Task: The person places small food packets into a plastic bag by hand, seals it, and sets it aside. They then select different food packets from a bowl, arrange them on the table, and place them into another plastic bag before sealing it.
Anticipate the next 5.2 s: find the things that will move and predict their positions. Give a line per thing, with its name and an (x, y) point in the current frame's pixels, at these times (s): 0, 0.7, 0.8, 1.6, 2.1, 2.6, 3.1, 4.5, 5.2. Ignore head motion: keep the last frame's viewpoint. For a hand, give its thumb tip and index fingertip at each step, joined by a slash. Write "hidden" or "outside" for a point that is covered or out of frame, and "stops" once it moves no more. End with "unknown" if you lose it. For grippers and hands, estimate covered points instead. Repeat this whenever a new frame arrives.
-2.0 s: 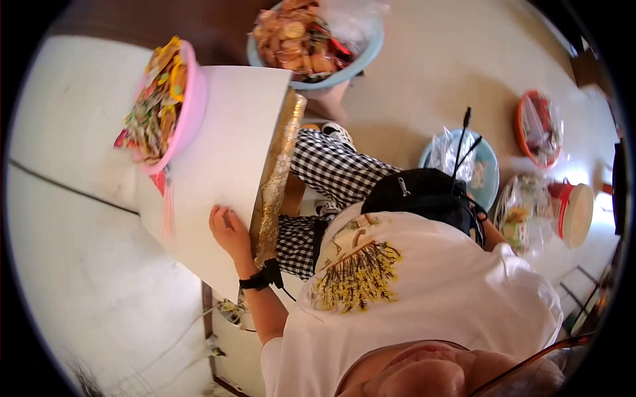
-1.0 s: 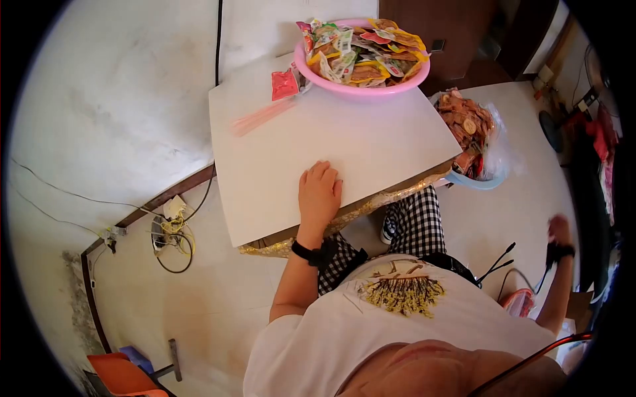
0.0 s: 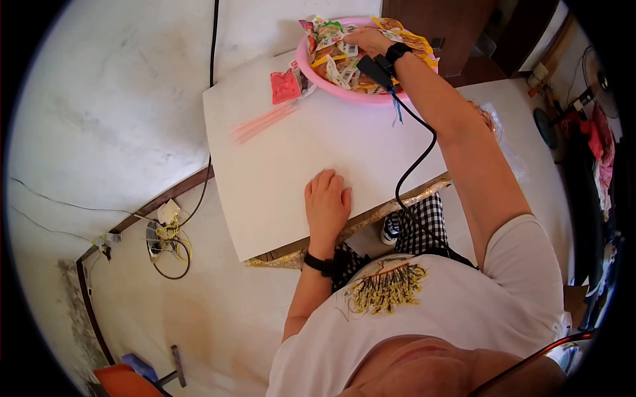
yellow snack packet: (333, 53) (357, 102) (349, 140) (295, 157) stops
yellow snack packet: hidden hidden hidden (349, 69) (332, 68) (339, 84) (322, 140) (319, 148) (319, 148)
yellow snack packet: hidden hidden hidden hidden hidden hidden hidden (337, 74) (309, 148)
left hand: (345, 190)/(341, 180) (345, 187)/(343, 181) (341, 183)/(340, 174) (329, 195)/(305, 171) (335, 196)/(313, 177) stops
right hand: (340, 39)/(342, 39) (387, 100)/(380, 91) (371, 137)/(365, 129) (356, 112)/(356, 106) (341, 67)/(340, 67) (365, 81)/(353, 81) (334, 139)/(326, 140) (369, 73)/(349, 78) (382, 108)/(378, 102)

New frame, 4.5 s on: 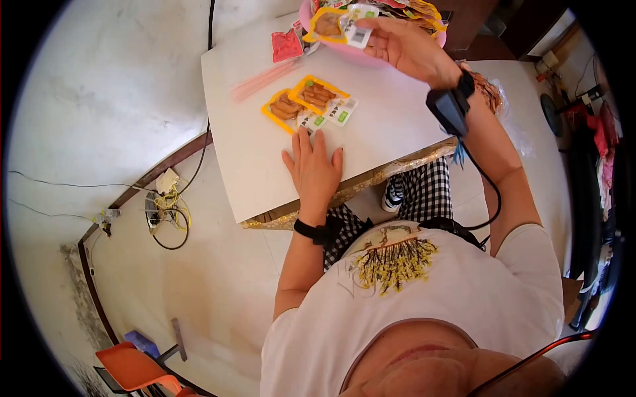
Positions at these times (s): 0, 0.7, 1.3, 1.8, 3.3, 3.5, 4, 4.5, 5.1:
yellow snack packet: (342, 26) (313, 102) stops
yellow snack packet: (386, 35) (386, 35) (383, 38) (369, 30) (335, 93) stops
clear plastic zip bag: hidden hidden hidden hidden (261, 68) (262, 69) (262, 58) (271, 55) (269, 59)
left hand: (337, 151)/(317, 133) (336, 152)/(318, 134) (336, 152)/(318, 134) (335, 153)/(317, 134) (239, 82)/(237, 74) (243, 82)/(242, 75) (232, 65)/(232, 65) (236, 77)/(235, 78) (237, 81)/(235, 83)
right hand: (375, 23)/(354, 28) (388, 61)/(384, 57) (377, 38)/(373, 33) (390, 29)/(394, 40) (366, 134)/(360, 96) (366, 134)/(360, 97) (365, 134)/(360, 97) (366, 135)/(361, 101) (366, 136)/(360, 102)

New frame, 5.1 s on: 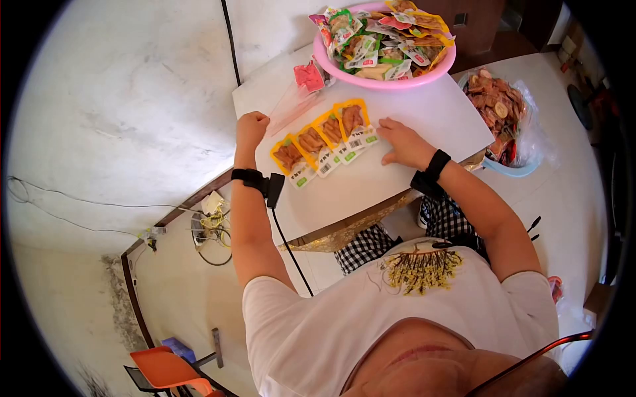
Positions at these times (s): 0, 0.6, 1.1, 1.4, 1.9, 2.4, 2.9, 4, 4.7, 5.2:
yellow snack packet: (292, 162) (292, 162) (292, 162) (292, 162) (292, 162) (292, 162) (292, 162) (273, 172) (391, 210) (398, 175)
clear plastic zip bag: (293, 97) (262, 83) (232, 57) (301, 75) (294, 76) (356, 123) (391, 142) (389, 155) (403, 155) (414, 149)
left hand: (267, 119)/(266, 120) (244, 102)/(246, 102) (272, 78)/(271, 78) (290, 96)/(287, 95) (271, 88)/(268, 89) (376, 173)/(366, 175) (391, 186)/(386, 186) (281, 183)/(277, 178) (383, 217)/(386, 207) (395, 209)/(374, 184)
right hand: (387, 163)/(379, 131) (385, 162)/(382, 135) (386, 161)/(380, 133) (386, 162)/(381, 133) (386, 162)/(380, 133) (394, 154)/(400, 129) (429, 177)/(429, 171) (421, 186)/(423, 184) (425, 194)/(425, 191) (428, 195)/(429, 193)

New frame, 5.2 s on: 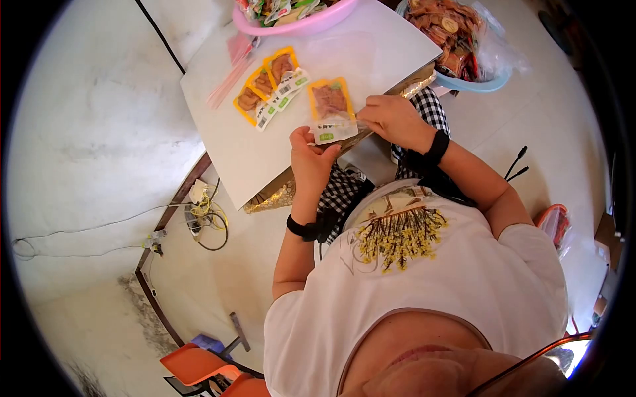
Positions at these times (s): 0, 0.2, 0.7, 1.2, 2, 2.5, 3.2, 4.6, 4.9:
yellow snack packet: (332, 110) (334, 106) (339, 70) (334, 52) (324, 61) stops
yellow snack packet: (286, 71) (286, 71) (286, 71) (286, 71) (283, 67) (266, 79) (345, 141) (361, 52) (361, 52)
left hand: (336, 145)/(307, 125) (334, 142)/(312, 113) (335, 104)/(338, 98) (338, 80)/(337, 80) (285, 80)/(266, 80) (256, 95)/(255, 91) (326, 150)/(334, 142) (364, 119)/(366, 105) (285, 91)/(263, 95)
right hand: (366, 122)/(366, 120) (368, 122)/(368, 120) (373, 121)/(370, 120) (377, 115)/(373, 109) (367, 125)/(363, 121) (372, 121)/(374, 118) (371, 115)/(374, 113) (385, 111)/(386, 108) (378, 117)/(379, 115)

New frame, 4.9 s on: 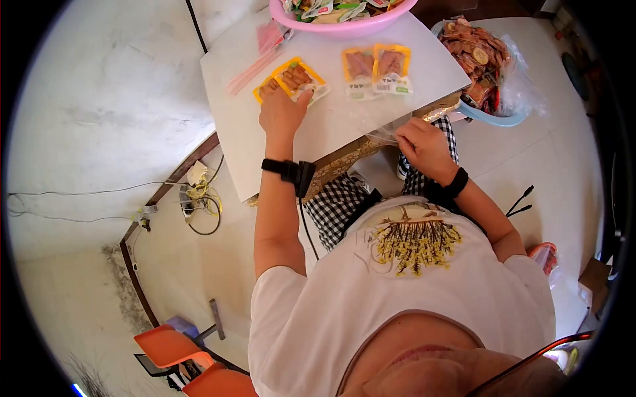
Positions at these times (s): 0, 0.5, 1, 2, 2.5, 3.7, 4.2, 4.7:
yellow snack packet: (266, 93) (266, 93) (266, 93) (266, 93) (266, 93) (284, 84) (284, 92) (329, 171)
yellow snack packet: (301, 79) (310, 70) (306, 154) (368, 94) (364, 74) (361, 65) stops
left hand: (309, 92)/(286, 92) (304, 84)/(283, 76) (286, 163)/(291, 149) (356, 96)/(358, 85) (350, 92)/(352, 82) (306, 101)/(286, 76) (283, 108)/(276, 104) (301, 177)/(306, 165)
right hand: (401, 138)/(402, 136) (405, 135)/(408, 134) (402, 122)/(405, 120) (392, 133)/(392, 126) (390, 131)/(389, 125) (396, 130)/(396, 125) (399, 134)/(400, 130) (399, 122)/(401, 118)

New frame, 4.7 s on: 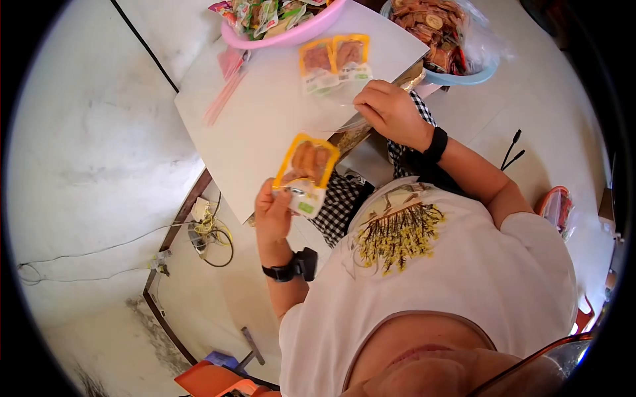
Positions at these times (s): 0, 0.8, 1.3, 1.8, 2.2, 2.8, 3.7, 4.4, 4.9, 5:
yellow snack packet: (304, 175) (328, 115) (350, 97) (352, 65) (343, 59) (351, 51) (349, 58) (331, 59) (319, 86) (318, 88)
yellow snack packet: (318, 66) (318, 66) (318, 66) (318, 66) (318, 66) (318, 66) (318, 66) (309, 74) (289, 101) (288, 102)
clear plastic zip bag: (337, 79) (341, 69) (344, 68) (344, 68) (343, 66) (341, 69) (340, 84) (296, 62) (279, 85) (278, 87)
left hand: (284, 188)/(286, 175) (319, 128)/(316, 112) (340, 112)/(341, 105) (343, 97)/(342, 93) (336, 79)/(330, 74) (357, 79)/(352, 69) (319, 132)/(324, 124) (237, 87)/(235, 86) (213, 103)/(210, 94) (213, 104)/(211, 96)
right hand: (361, 109)/(362, 104) (366, 106)/(366, 101) (364, 112)/(363, 105) (363, 117)/(364, 112) (368, 114)/(367, 108) (371, 114)/(370, 108) (391, 114)/(384, 110) (328, 19)/(335, 8) (302, 29)/(316, 18) (299, 29)/(312, 19)

